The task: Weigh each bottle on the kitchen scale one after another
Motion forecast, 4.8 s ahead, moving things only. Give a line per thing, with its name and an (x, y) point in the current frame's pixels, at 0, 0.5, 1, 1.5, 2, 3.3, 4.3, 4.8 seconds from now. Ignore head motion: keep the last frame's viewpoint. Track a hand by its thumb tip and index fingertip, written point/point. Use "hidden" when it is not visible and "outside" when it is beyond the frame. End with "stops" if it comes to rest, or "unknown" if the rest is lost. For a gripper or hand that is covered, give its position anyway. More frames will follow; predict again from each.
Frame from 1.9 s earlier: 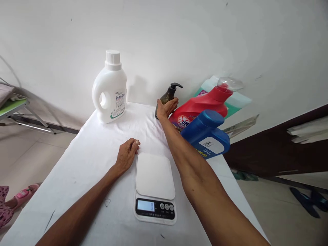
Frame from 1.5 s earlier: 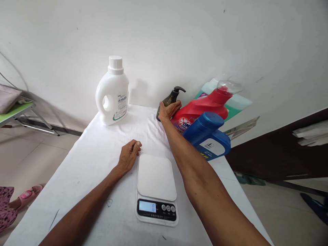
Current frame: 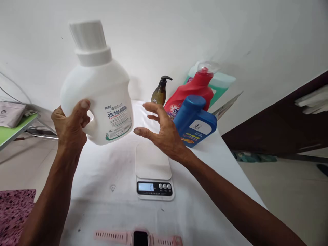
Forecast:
large white detergent jug: (98, 96) (165, 122) (170, 127) (169, 127) (167, 127) (164, 129) (277, 143) (255, 132)
left hand: (91, 102)/(82, 115) (149, 137)/(131, 143) (155, 140)/(137, 146) (149, 137)/(132, 142) unknown
right hand: (134, 129)/(143, 106) (165, 152)/(173, 127) (167, 154)/(175, 131) (166, 155)/(171, 132) (189, 154)/(180, 131) (172, 153)/(180, 124) (321, 157)/(280, 131) (319, 137)/(253, 119)

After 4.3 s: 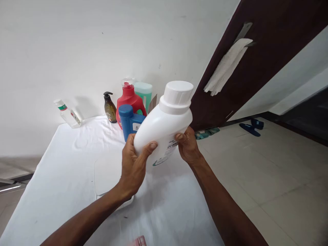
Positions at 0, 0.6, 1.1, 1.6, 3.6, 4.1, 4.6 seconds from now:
large white detergent jug: (163, 130) (163, 123) (159, 124) (158, 125) hidden (160, 126) (160, 126)
small clear bottle with green label: (69, 115) (69, 115) (69, 115) (67, 115) (111, 154) stops
left hand: (155, 139)/(147, 137) (160, 135)/(151, 137) (149, 141)/(141, 134) (79, 121)/(60, 119) (113, 175)/(108, 161) (95, 171)/(95, 155) (72, 159)/(79, 163)
right hand: (175, 134)/(168, 121) (185, 119)/(164, 114) (180, 118)/(165, 116) (167, 132)/(162, 124) unknown

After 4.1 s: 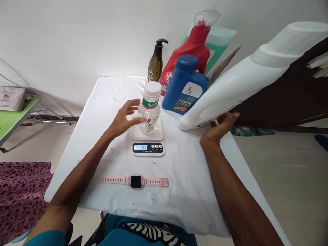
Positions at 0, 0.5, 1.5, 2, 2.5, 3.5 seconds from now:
small clear bottle with green label: (150, 111) (151, 111) (151, 107) (204, 133) (213, 133) (217, 137)
left hand: (143, 115)/(140, 104) (115, 104)/(119, 110) (116, 103)/(120, 110) (115, 104)/(120, 110) (116, 103)/(120, 110) (167, 65)/(156, 58)
right hand: (242, 116)/(223, 114) (256, 129)/(221, 128) (134, 117)/(148, 101) (180, 130)/(203, 119) (194, 126)/(221, 121) (188, 132)/(209, 126)

